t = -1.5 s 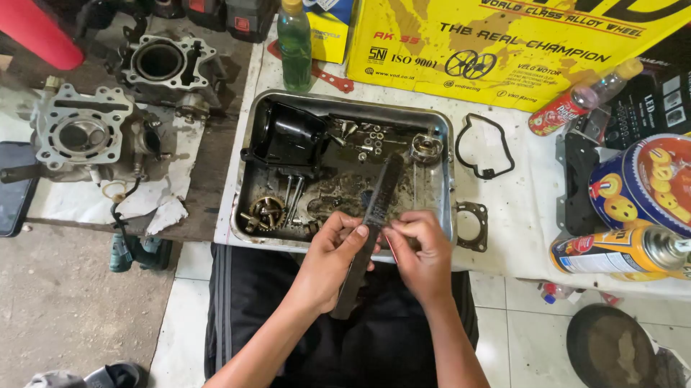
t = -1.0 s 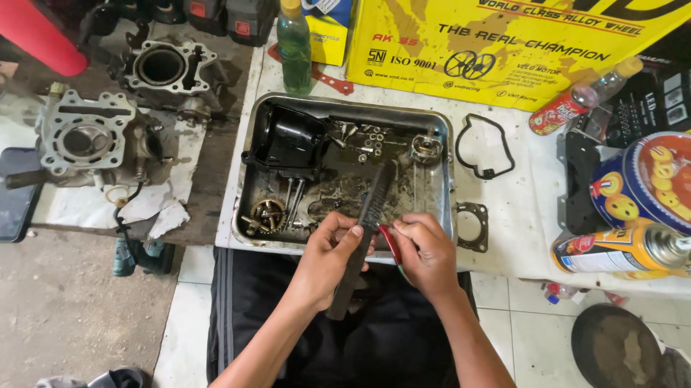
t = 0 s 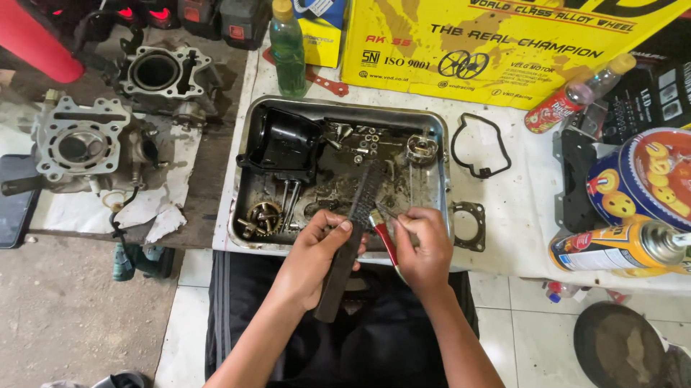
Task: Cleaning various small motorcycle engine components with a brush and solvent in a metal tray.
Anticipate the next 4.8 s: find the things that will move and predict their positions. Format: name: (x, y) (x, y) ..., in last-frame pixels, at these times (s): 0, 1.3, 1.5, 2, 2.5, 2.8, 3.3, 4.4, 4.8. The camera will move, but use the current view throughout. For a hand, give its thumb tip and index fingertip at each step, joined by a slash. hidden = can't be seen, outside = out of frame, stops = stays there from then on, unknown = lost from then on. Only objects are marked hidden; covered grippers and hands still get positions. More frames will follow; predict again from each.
red-handled paintbrush: (385, 237) (385, 233) (379, 224) (387, 222) (386, 231) stops
dark wire brush: (350, 240) (407, 219) (416, 219) (422, 220) stops
small metal fastener: (389, 214) (453, 204) (455, 196) (389, 205) (386, 209) (385, 214) (377, 227) hidden hidden
left hand: (346, 222)/(347, 226) (411, 225)/(396, 201) (422, 229)/(412, 207) (389, 208)/(392, 199) (374, 208)/(383, 202) (378, 214)/(384, 206) (377, 220)/(379, 224) (305, 201)/(292, 202) (348, 189)/(341, 184)
right hand: (394, 218)/(398, 221) (445, 211)/(454, 210) (448, 206)/(457, 207) (386, 224)/(387, 222) (396, 228)/(385, 226) (397, 230)/(382, 232) (371, 242)/(381, 246) (394, 239)/(395, 237) (401, 240)/(410, 237)

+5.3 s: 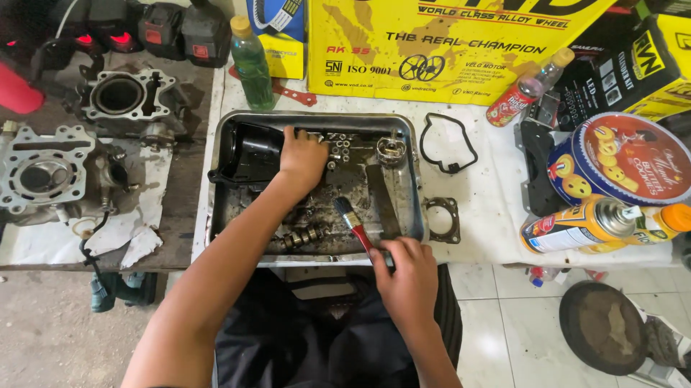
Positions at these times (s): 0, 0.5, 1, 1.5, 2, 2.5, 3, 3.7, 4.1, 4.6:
red-handled paintbrush: (362, 236) (365, 229) (368, 192) (376, 175) (380, 175) (391, 175) (385, 172) (380, 176) (378, 175) (384, 172)
silver bolt: hidden hidden (299, 175) (306, 173) (312, 178) (314, 176) (319, 170) (313, 172) (306, 178) (309, 171)
left hand: (316, 153)/(314, 151) (316, 152)/(317, 146) (290, 168)/(299, 159) (303, 178)/(303, 160) (312, 179)/(312, 158) (316, 179)/(312, 156) (310, 177)/(311, 159) (309, 177)/(306, 149) (306, 176)/(307, 154) (306, 174)/(302, 164)
right hand: (373, 253)/(382, 245) (377, 259)/(378, 242) (350, 195)/(348, 188) (367, 175)/(365, 170) (378, 169)/(378, 167) (398, 168)/(398, 168) (386, 166)/(386, 166) (378, 167)/(378, 167) (378, 168)/(381, 168) (389, 166)/(388, 165)

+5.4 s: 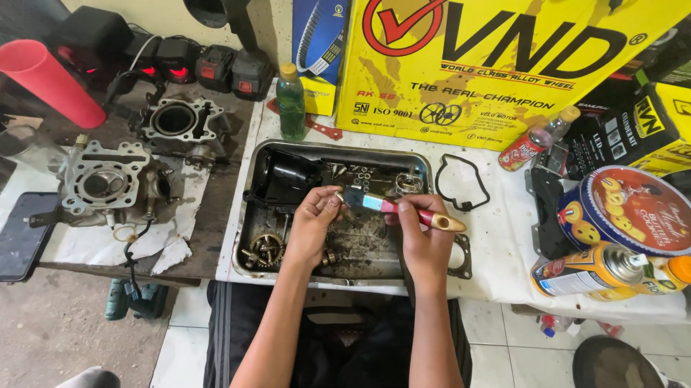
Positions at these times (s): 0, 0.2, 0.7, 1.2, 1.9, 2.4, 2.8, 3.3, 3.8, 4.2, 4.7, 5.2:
left hand: (337, 197)/(339, 188) (336, 196)/(340, 187) (338, 195)/(345, 184) (338, 196)/(345, 186) (336, 196)/(338, 196) (330, 194)/(328, 200) (332, 195)/(332, 199) (340, 202)/(349, 192) (343, 205)/(339, 184) (338, 202)/(338, 180) (339, 205)/(342, 198) (329, 196)/(328, 193)
right hand: (401, 203)/(401, 203) (404, 201)/(402, 201) (409, 199)/(409, 201) (408, 202)/(407, 204) (412, 203)/(411, 202) (405, 203)/(405, 203) (418, 200)/(416, 199) (416, 198)/(414, 199) (404, 200)/(403, 202) (418, 199)/(417, 199) (388, 208)/(391, 208) (391, 206)/(393, 204)

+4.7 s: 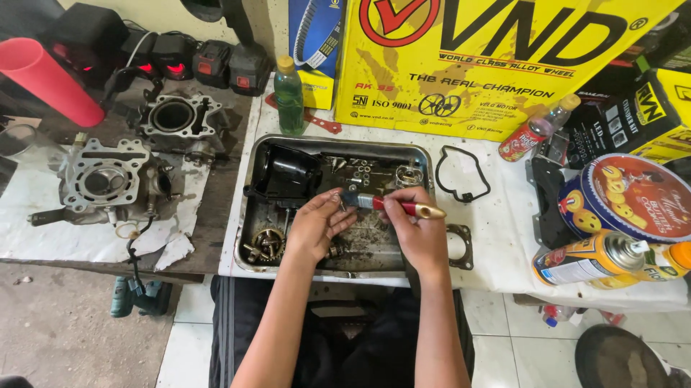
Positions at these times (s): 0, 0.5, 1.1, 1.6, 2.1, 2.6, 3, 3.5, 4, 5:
red-handled paintbrush: (390, 205) (390, 200) (404, 198) (419, 199) (432, 196) (433, 195) (432, 194) (435, 195) (431, 197) (399, 171)
silver bolt: (341, 202) (329, 197) (315, 209) hidden hidden hidden hidden hidden hidden hidden
short silver bolt: hidden hidden hidden hidden hidden hidden hidden (365, 164) (362, 166) (335, 174)
left hand: (336, 198)/(339, 191) (326, 189)/(324, 186) (316, 207)/(314, 198) (304, 243)/(299, 242) (349, 165)/(349, 152) (345, 161)/(348, 159) (347, 163)/(347, 158) (362, 166)/(360, 166) (357, 168)/(354, 172) (321, 178)/(326, 174)
right hand: (384, 200)/(388, 200) (387, 197)/(389, 196) (404, 190)/(401, 190) (419, 191)/(418, 193) (432, 189)/(431, 189) (431, 188)/(431, 187) (431, 188)/(430, 187) (435, 190)/(435, 188) (428, 190)/(428, 190) (415, 164)/(404, 163)

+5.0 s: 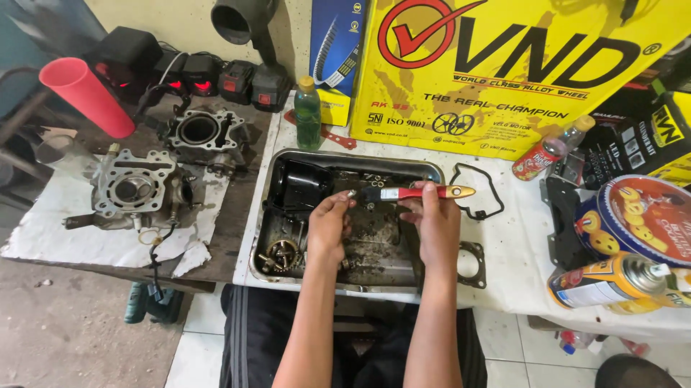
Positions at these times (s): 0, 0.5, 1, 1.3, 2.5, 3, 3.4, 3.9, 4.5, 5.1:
red-handled paintbrush: (415, 193) (417, 208) (416, 207) (419, 208) (411, 209) (416, 209) (420, 208) (420, 205) (426, 206) (426, 210)
short silver bolt: (352, 194) (351, 208) (356, 212) (357, 211) (352, 207) (357, 211) (361, 209) (362, 214) hidden hidden
left hand: (339, 198)/(344, 194) (340, 207)/(349, 209) (347, 207)/(359, 213) (346, 204)/(358, 218) (347, 204)/(348, 201) (350, 207)/(346, 214) (352, 205)/(353, 207) (352, 201)/(355, 208) (308, 255)/(295, 257) (341, 234)/(350, 212)
right hand: (430, 187)/(419, 186) (416, 201)/(416, 196) (412, 200)/(412, 200) (414, 200)/(414, 200) (397, 202)/(396, 202) (408, 203)/(406, 204) (410, 200)/(410, 199) (412, 199)/(411, 196) (420, 197)/(416, 196) (419, 201)/(417, 200)

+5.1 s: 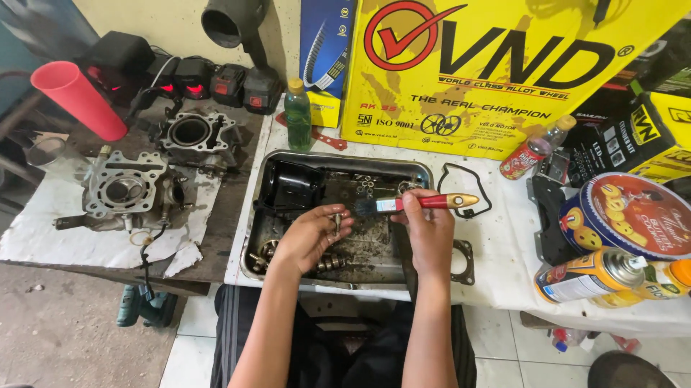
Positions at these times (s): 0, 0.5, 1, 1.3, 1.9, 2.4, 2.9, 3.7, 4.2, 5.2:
short silver bolt: (338, 222) (349, 218) (342, 215) (336, 213) (335, 204) (353, 205) (353, 207) (345, 203) (347, 205) hidden
left hand: (333, 228)/(342, 206) (348, 232)/(341, 198) (342, 228)/(344, 201) (339, 226)/(344, 203) (338, 208)/(332, 199) (346, 205)/(341, 206) (346, 205)/(341, 207) (341, 203)/(341, 201) (334, 196)/(337, 209) (313, 225)/(301, 231)
right hand: (408, 194)/(406, 193) (398, 196)/(396, 196) (403, 192)/(401, 193) (393, 193)/(392, 195) (396, 193)/(397, 194) (402, 190)/(400, 192) (407, 191)/(405, 192) (397, 197)/(396, 196) (398, 195)/(397, 195) (408, 193)/(408, 192)

